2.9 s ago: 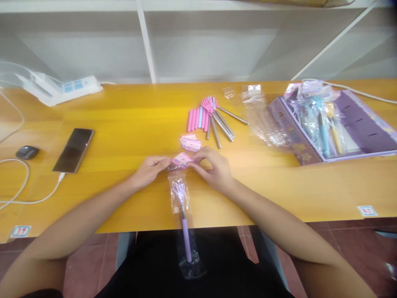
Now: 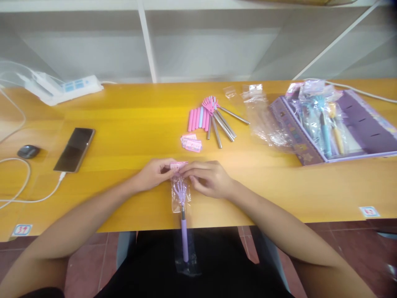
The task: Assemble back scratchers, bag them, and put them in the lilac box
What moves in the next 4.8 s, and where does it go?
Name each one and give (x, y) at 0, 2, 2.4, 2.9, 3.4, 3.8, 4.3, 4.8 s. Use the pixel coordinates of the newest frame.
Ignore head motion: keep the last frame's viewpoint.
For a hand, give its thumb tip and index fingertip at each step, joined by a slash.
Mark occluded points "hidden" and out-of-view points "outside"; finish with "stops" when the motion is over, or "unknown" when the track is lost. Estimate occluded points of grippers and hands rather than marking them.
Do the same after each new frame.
purple back scratcher in clear bag: (184, 220) (347, 127) (342, 128) stops
pink handle sleeve: (190, 121) (190, 121) (190, 121) (190, 121) (168, 128) (174, 164) (175, 166) (171, 167)
telescopic metal shaft with pink claw: hidden hidden hidden (220, 117) (244, 95) (224, 142) (218, 145) (214, 149)
left hand: (181, 170)/(183, 170) (169, 162)/(178, 168) (170, 160)/(174, 164) (186, 112)/(182, 109) (173, 125)/(171, 129) (176, 163)/(180, 161) (177, 167)/(182, 163) (177, 168)/(180, 161)
right hand: (193, 178)/(182, 181) (347, 95)/(341, 97) (225, 123)/(229, 120) (221, 126)/(222, 124) (234, 118)/(236, 113) (223, 136)/(208, 146) (232, 133)/(218, 144) (225, 137)/(215, 150)

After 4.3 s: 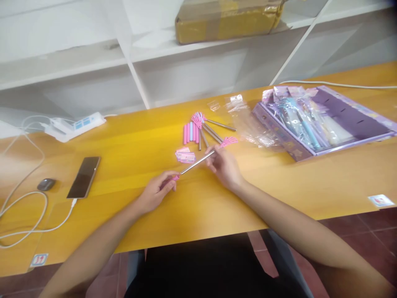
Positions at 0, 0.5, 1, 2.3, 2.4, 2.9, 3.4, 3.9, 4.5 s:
telescopic metal shaft with pink claw: (206, 156) (203, 160) (203, 160) (201, 186) (203, 180) (208, 160) (206, 166) stops
left hand: (174, 181)/(179, 177) (174, 181)/(176, 175) (173, 182)/(176, 175) (179, 188)/(181, 187) (178, 186)/(181, 186) (172, 183)/(177, 176) (174, 184)/(178, 181) stops
right hand: (214, 144)/(206, 155) (209, 149)/(205, 161) (226, 142)/(211, 153) (193, 175)/(199, 177) (196, 166)/(203, 172) (220, 137)/(215, 154) (218, 144)/(212, 160) (215, 146)/(208, 163) (214, 149)/(205, 166)

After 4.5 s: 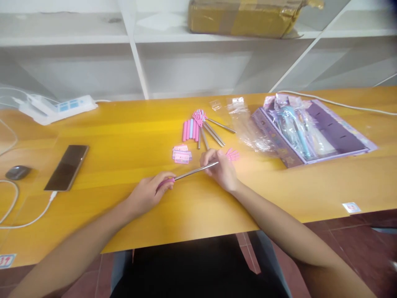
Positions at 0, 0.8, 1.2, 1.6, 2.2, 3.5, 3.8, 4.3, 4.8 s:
pink handle sleeve: (166, 183) (167, 184) (168, 185) (168, 187) (170, 189) (173, 193) stops
telescopic metal shaft with pink claw: (205, 167) (205, 169) (203, 173) (200, 176) (198, 179) (198, 181) stops
left hand: (171, 182)/(173, 178) (172, 184)/(174, 179) (172, 185)/(175, 181) (174, 187)/(176, 183) (175, 189)/(178, 185) (181, 191)/(178, 198) stops
right hand: (219, 149)/(206, 166) (216, 152)/(203, 169) (213, 157)/(200, 173) (206, 162)/(195, 179) (204, 166)/(191, 184) (203, 164)/(202, 184) (212, 155)/(204, 176) (208, 159)/(204, 182) (203, 161)/(201, 182)

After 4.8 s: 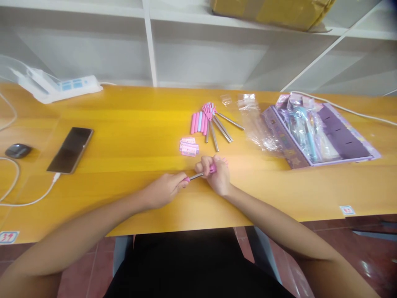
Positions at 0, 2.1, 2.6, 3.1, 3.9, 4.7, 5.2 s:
pink handle sleeve: (181, 183) (183, 189) (176, 181) (175, 177) (175, 175) (187, 192) (183, 190)
telescopic metal shaft with pink claw: (204, 173) (326, 168) (211, 159) (194, 161) (195, 161) (325, 176) (323, 177)
left hand: (188, 182)/(181, 189) (192, 189)/(182, 197) (186, 178)/(178, 188) (185, 173)/(185, 182) (185, 173)/(187, 179) (194, 193)/(190, 199) (190, 192)/(180, 198)

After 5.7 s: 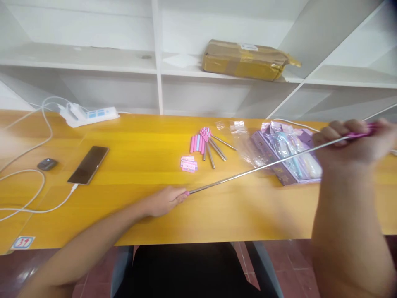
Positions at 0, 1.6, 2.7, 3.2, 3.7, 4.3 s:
telescopic metal shaft with pink claw: (282, 161) (194, 178) (291, 172) (303, 176) (285, 160) (197, 177)
left hand: (190, 195)/(179, 203) (186, 188)/(181, 196) (193, 200)/(193, 206) (191, 200)/(184, 208) (190, 196)/(180, 205) (187, 187)/(179, 197)

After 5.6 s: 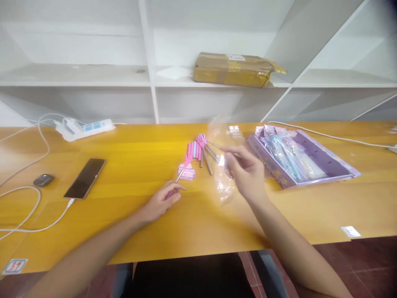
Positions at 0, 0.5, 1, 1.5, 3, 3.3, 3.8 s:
pink handle sleeve: (171, 190) (168, 190) (191, 177) (204, 181) (202, 181) (207, 181) (205, 182)
telescopic metal shaft with pink claw: (184, 168) (179, 166) (213, 157) (185, 173) stops
clear plastic bag: (222, 164) (176, 182) (172, 180) (148, 169) (136, 174) (126, 170) (129, 170)
left hand: (180, 194)/(184, 191) (181, 197)/(179, 199) (178, 190)/(176, 192) (142, 161)/(144, 165) (163, 171)/(166, 170) (149, 165)/(156, 166) (150, 165)/(155, 168)
right hand: (227, 155)/(220, 151) (188, 178)/(183, 179) (205, 166)/(199, 168) (195, 179)/(191, 181) (191, 179)/(188, 180) (194, 177)/(199, 184) (193, 178)/(200, 186)

